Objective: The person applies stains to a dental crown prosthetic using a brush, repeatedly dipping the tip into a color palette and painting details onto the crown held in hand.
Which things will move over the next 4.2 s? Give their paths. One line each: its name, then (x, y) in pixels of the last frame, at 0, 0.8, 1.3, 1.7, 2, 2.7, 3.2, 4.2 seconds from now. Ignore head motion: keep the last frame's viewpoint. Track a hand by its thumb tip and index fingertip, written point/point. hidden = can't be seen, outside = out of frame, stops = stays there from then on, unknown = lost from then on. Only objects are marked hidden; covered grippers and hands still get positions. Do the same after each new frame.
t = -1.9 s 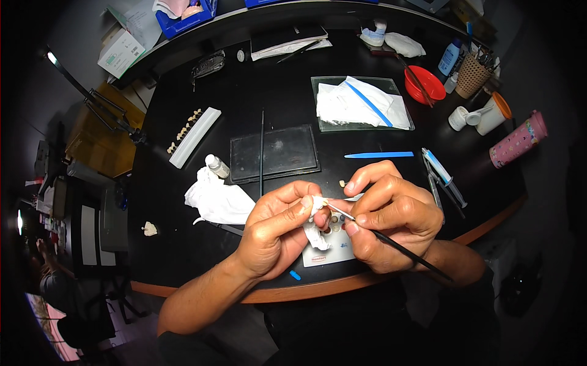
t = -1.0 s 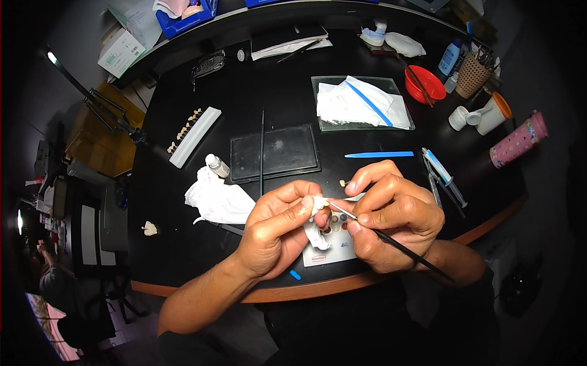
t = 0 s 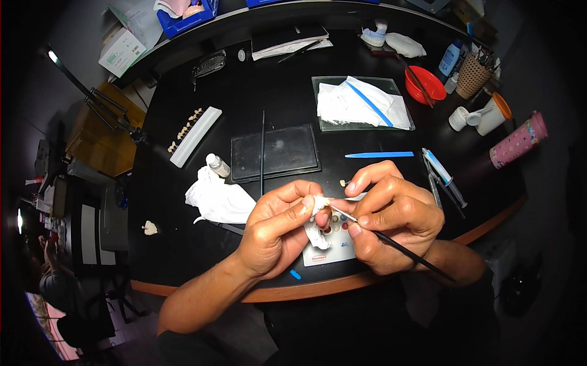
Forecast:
thin black paintbrush with silver ferrule: (393, 243) (402, 244) (413, 234) stops
left hand: (306, 200)/(321, 198) (312, 203)/(322, 197) (314, 208)/(321, 199) stops
right hand: (352, 220)/(364, 223) (361, 221)/(373, 225) (374, 221)/(383, 223) (367, 223)/(381, 224) stops

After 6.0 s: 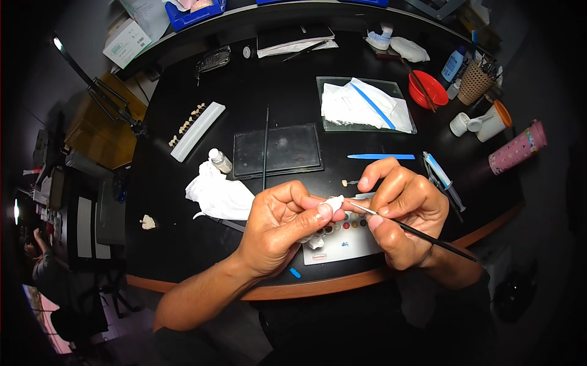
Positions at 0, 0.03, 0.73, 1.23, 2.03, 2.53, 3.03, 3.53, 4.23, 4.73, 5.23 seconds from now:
thin black paintbrush with silver ferrule: (413, 231) (413, 231) (410, 234) (411, 234) (423, 210) (419, 217) (419, 219) (417, 218) (418, 217) stops
left hand: (321, 210)/(316, 212) (321, 210)/(316, 212) (326, 212)/(314, 218) (324, 212)/(315, 215) (330, 227)/(316, 221) stops
right hand: (373, 218)/(390, 219) (373, 218)/(390, 219) (371, 218)/(384, 223) (373, 219)/(387, 224) (386, 208)/(402, 202) (382, 211)/(398, 211) (381, 213)/(398, 215) (379, 214)/(396, 214) (379, 215)/(397, 214) (384, 211)/(398, 203) (383, 213)/(398, 206)

